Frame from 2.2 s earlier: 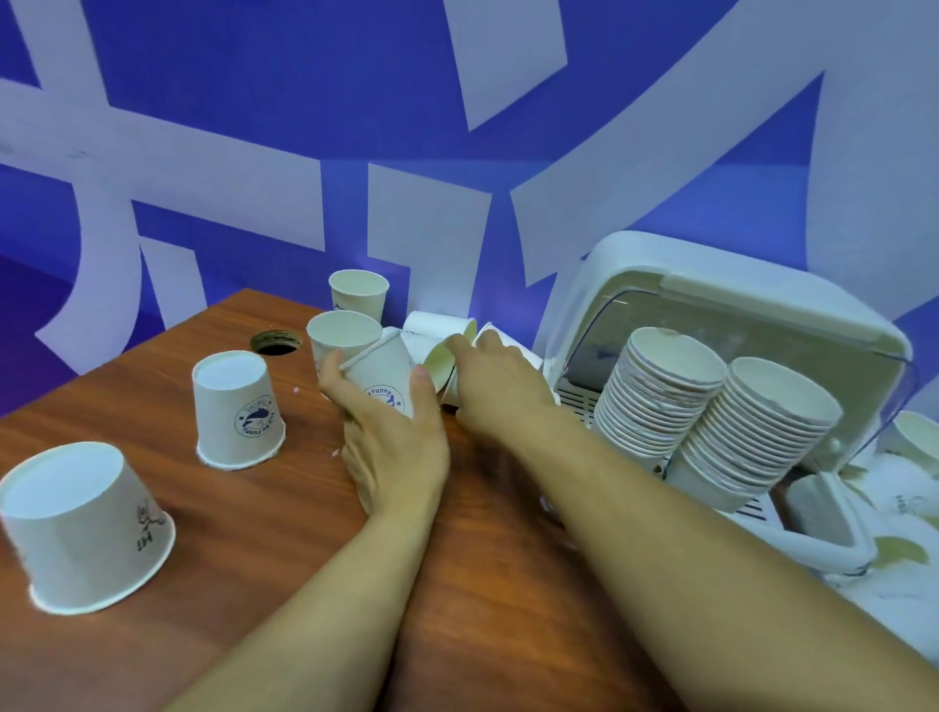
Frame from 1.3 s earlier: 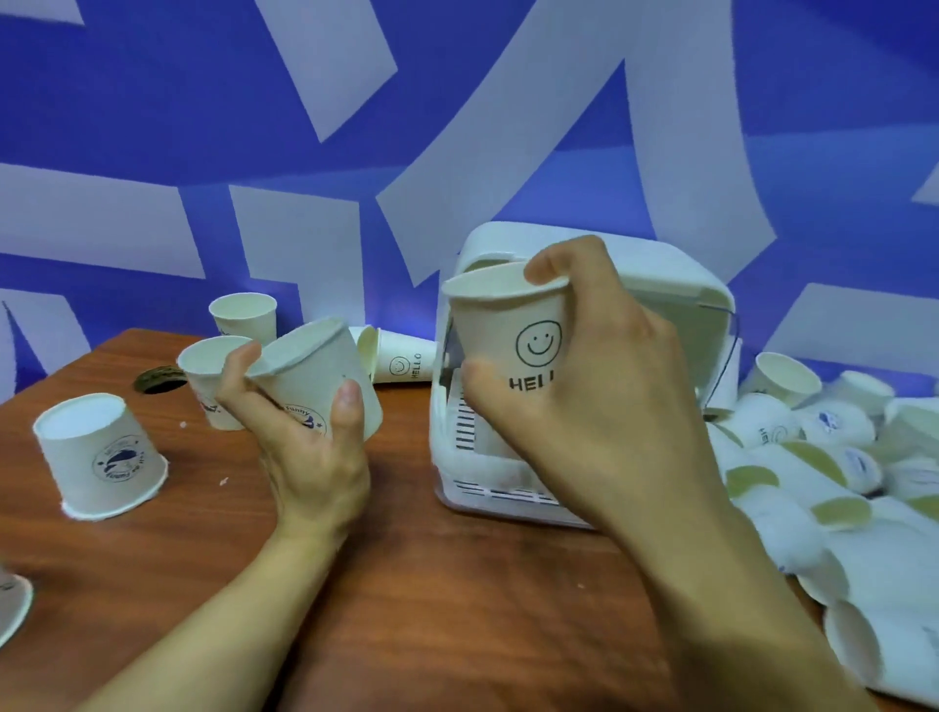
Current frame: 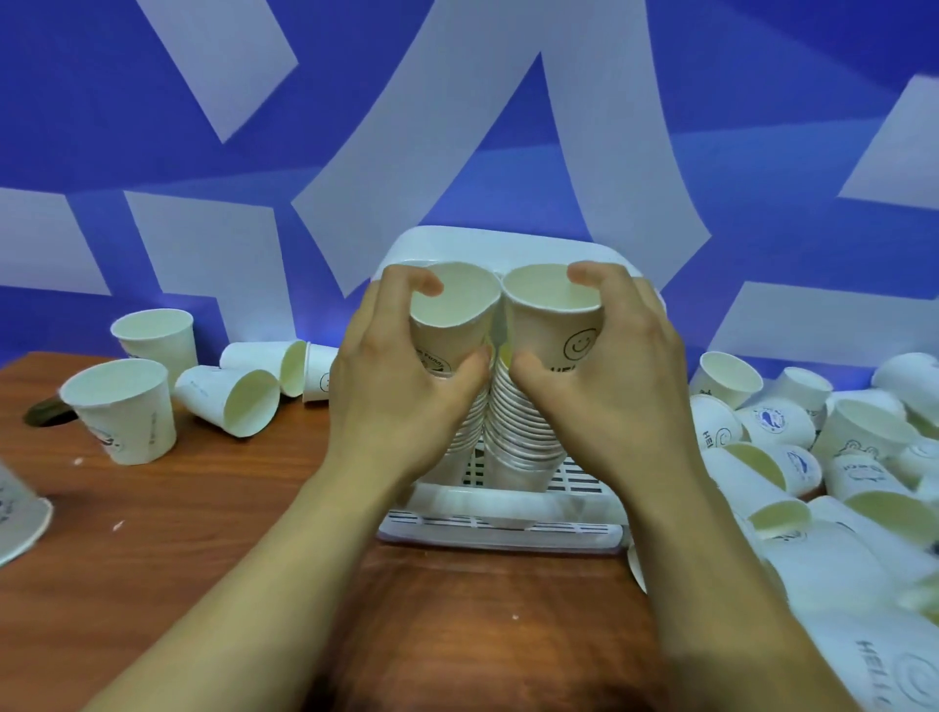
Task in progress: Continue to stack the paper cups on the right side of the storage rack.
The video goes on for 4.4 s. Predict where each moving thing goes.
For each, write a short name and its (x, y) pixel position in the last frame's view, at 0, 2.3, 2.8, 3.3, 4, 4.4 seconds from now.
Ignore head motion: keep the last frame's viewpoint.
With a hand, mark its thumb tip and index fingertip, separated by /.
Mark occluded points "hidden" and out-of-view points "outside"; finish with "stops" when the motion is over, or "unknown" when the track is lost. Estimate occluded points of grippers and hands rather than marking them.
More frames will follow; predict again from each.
white paper cup with blue logo: (227, 399) (227, 399) (204, 397) (201, 400) (220, 404) (235, 457)
HELLO smiley paper cup: (318, 373) (318, 373) (292, 356) (278, 360) (277, 364) (262, 409)
right hand: (518, 346)/(563, 264) (237, 442)/(233, 405) (277, 381)/(283, 368) (276, 392)/(277, 380) (279, 411)/(278, 395) (280, 475)/(275, 454)

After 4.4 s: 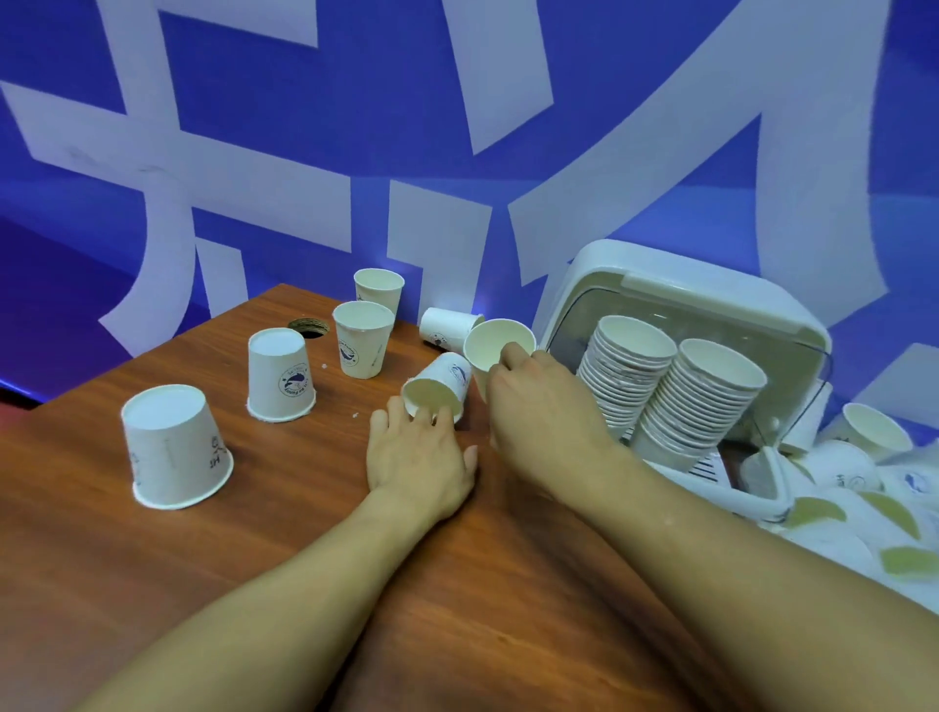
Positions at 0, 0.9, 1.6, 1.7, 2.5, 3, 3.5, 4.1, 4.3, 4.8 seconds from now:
white paper cup with blue logo: (439, 388) (627, 289) (665, 334) (660, 336) (675, 341) hidden hidden hidden hidden hidden
HELLO smiley paper cup: (497, 352) (739, 314) (751, 346) (738, 353) (732, 362) hidden hidden hidden hidden hidden
white paper cup with whale logo: (362, 338) (362, 338) (362, 338) (362, 338) (362, 338) (362, 338) (362, 338) (377, 369) (395, 380) (384, 375)
left hand: (476, 435)/(441, 422) (600, 312)/(582, 318) (626, 339)/(644, 334) (628, 347)/(639, 346) (661, 384)/(669, 333) (496, 387)/(497, 350) (385, 392)/(378, 359) (380, 389)/(354, 334) (387, 384)/(382, 381) (376, 380)/(377, 385)
right hand: (501, 400)/(496, 386) (773, 317)/(777, 282) (756, 353)/(739, 342) (743, 358)/(722, 354) (723, 376)/(714, 389) (542, 397)/(543, 352) (403, 371)/(401, 339) (387, 350)/(369, 312) (411, 358)/(390, 325) (428, 335)/(459, 328)

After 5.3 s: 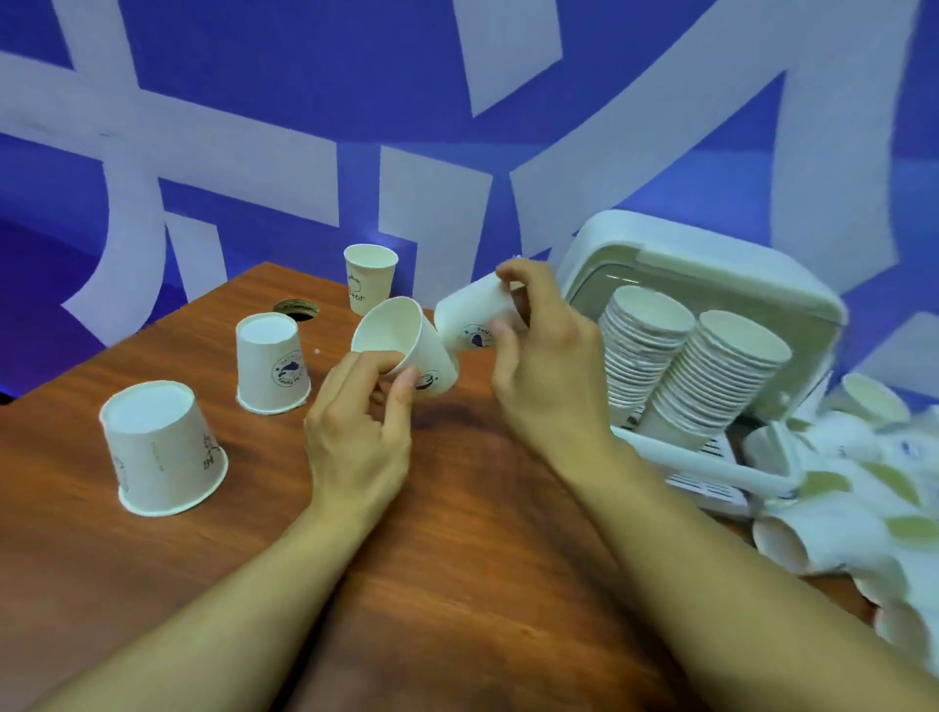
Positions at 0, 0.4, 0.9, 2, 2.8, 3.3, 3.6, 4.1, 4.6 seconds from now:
white paper cup with whale logo: (408, 348) (484, 337) (652, 215) (631, 311) hidden hidden hidden hidden hidden
white paper cup with whale logo: (478, 313) (740, 272) (810, 295) (721, 325) hidden hidden hidden hidden hidden
tall stack of paper cups: (634, 357) (634, 357) (634, 357) (634, 357) (632, 349) (635, 347) (636, 347) (627, 336) (629, 324)
tall stack of paper cups: (713, 377) (713, 377) (713, 377) (713, 377) (709, 367) (702, 344) (689, 339) (680, 346) (680, 346)
left hand: (405, 370)/(405, 372) (502, 370)/(513, 366) (698, 244)/(693, 248) (683, 346)/(660, 329) (657, 388)/(602, 313) (655, 387)/(598, 311) (655, 387)/(597, 308) (653, 380)/(594, 306) (644, 362)/(601, 309)
right hand: (500, 322)/(499, 276) (774, 303)/(827, 238) (832, 314)/(851, 258) (707, 343)/(695, 312) (659, 397)/(703, 360) (645, 358)/(698, 336) (639, 349)/(688, 338) (691, 384)/(752, 351) (682, 395)/(715, 361)

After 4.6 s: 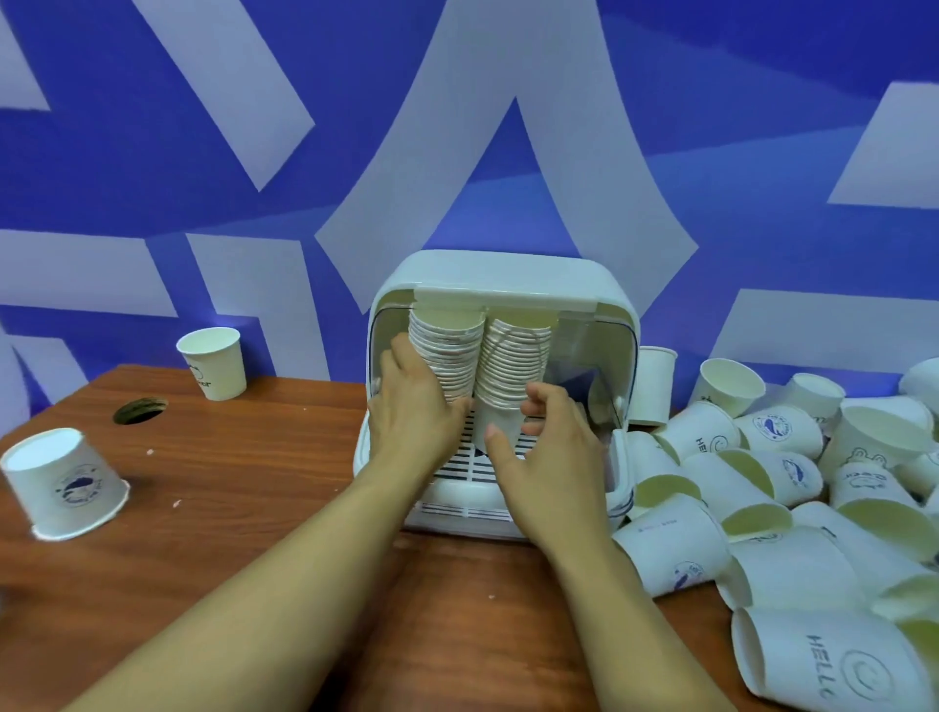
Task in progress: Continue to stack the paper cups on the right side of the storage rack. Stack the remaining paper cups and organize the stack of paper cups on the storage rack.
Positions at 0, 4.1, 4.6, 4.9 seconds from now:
white paper cup with whale logo: (66, 483) (227, 486) (192, 443) (270, 371)
white paper cup with cartoon drawing: hidden outside (266, 389) (363, 357)
left hand: (471, 395)/(415, 350) (129, 505)/(148, 494) (146, 471)/(159, 483) (220, 383)/(242, 395)
right hand: (490, 426)/(522, 383) outside/(30, 509) (273, 402)/(307, 422) (367, 351)/(382, 395)

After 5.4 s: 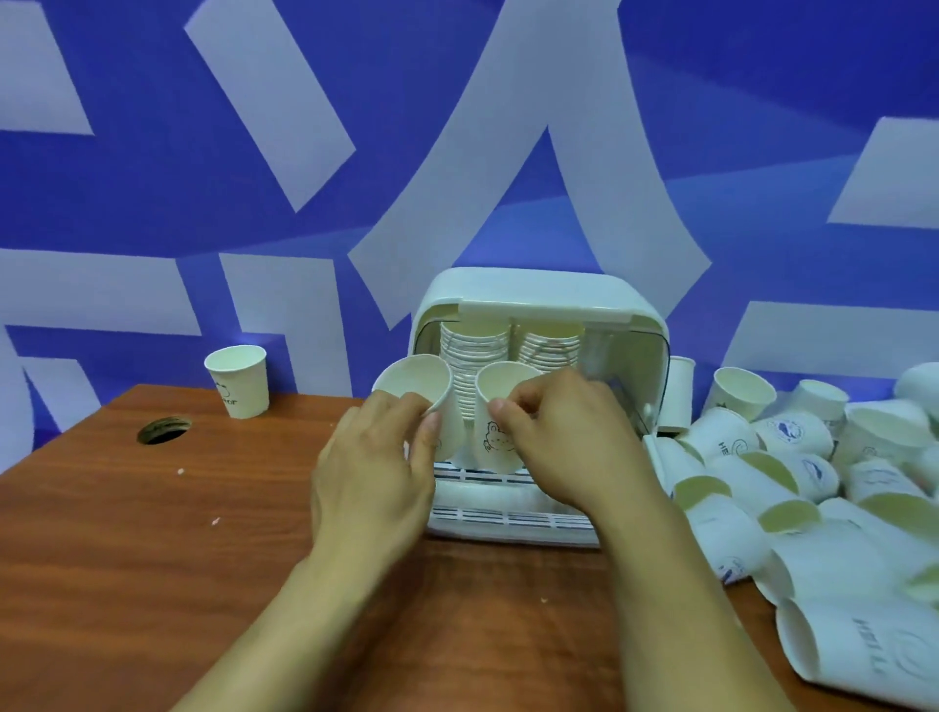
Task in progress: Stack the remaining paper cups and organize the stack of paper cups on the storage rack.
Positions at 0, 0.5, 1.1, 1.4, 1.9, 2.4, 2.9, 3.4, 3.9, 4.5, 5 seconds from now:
white paper cup with whale logo: (421, 399) (453, 450) (451, 455) (448, 455) (448, 455) (448, 455) (448, 455) (448, 455) (448, 455) hidden hidden
white paper cup with cartoon drawing: (503, 411) (508, 454) (512, 462) (521, 471) (521, 471) (521, 471) (521, 471) (521, 471) (521, 471) hidden hidden
white paper cup with black print: (239, 380) (239, 380) (239, 380) (239, 380) (223, 369) (264, 372) (441, 444) (588, 557) (586, 559) (474, 484) (434, 413)
white paper cup with blue logo: (726, 539) (726, 539) (726, 539) (726, 539) (726, 539) (726, 539) (726, 539) (675, 529) (708, 484) (524, 416) (522, 450)
left hand: (427, 415)/(425, 429) (450, 466)/(448, 475) (465, 475)/(458, 452) (410, 450)/(410, 428) (268, 372)/(266, 355) (266, 378)/(261, 384) (452, 472)/(450, 464) (598, 592)/(589, 592) (593, 587)/(587, 586) (470, 516)/(470, 523) (428, 444)/(425, 451)
right hand: (496, 394)/(516, 437) (507, 453)/(525, 448) (518, 437)/(533, 437) (459, 435)/(483, 440) (372, 451)/(389, 431) (352, 461)/(362, 440) (532, 475)/(542, 456) (690, 537)/(747, 500) (745, 504)/(747, 502) (524, 439)/(520, 439) (519, 469)/(508, 473)

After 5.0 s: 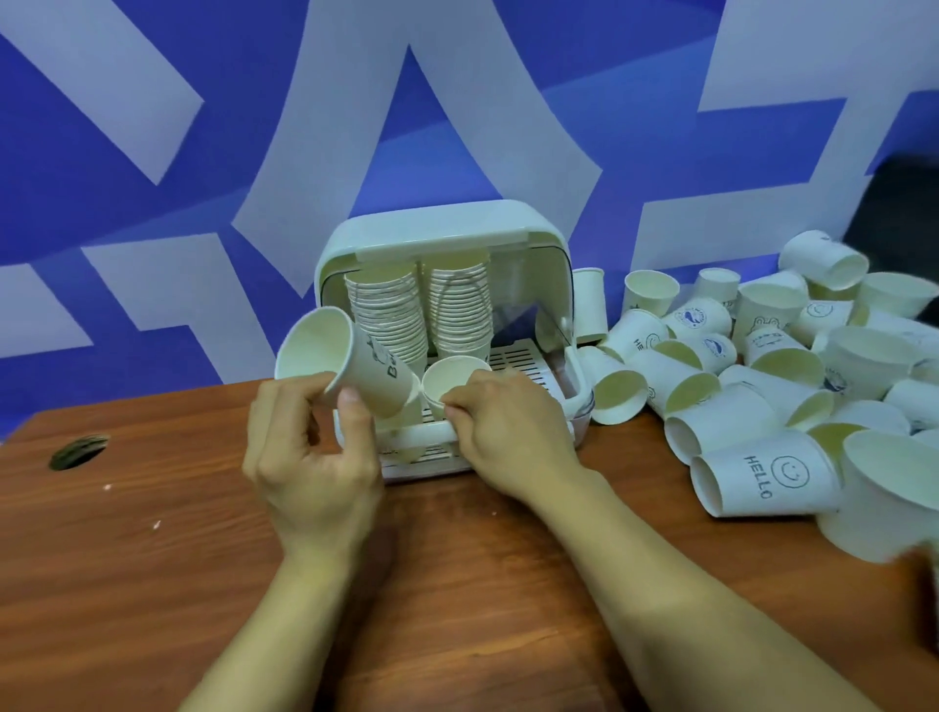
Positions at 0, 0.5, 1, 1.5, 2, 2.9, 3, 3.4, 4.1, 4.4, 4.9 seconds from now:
white paper cup with black print: (346, 364) (382, 384) (387, 393) stops
HELLO smiley paper cup: (764, 476) (764, 476) (764, 476) (764, 476) (764, 476) (749, 479) (748, 486) (748, 522) (675, 515) (591, 414) (361, 314)
paper cup with percent sign: outside outside outside outside outside (894, 566) (890, 572) (875, 600) (764, 530) (678, 410) (467, 305)
left hand: (339, 392)/(341, 401) (392, 405)/(391, 421) (431, 422)/(405, 417) (431, 427)/(399, 394) (621, 490)/(619, 445) (793, 496)/(788, 463) (800, 505)/(802, 450) (815, 561)/(833, 453) (751, 506)/(717, 512) (645, 410)/(615, 411) (329, 283)/(328, 295)
right hand: (446, 400)/(440, 408) (445, 401)/(438, 401) (446, 401)/(439, 404) (454, 399)/(457, 383) (619, 430)/(611, 396) outside outside outside (850, 559)/(827, 526) (725, 436)/(706, 426) (456, 310)/(437, 294)

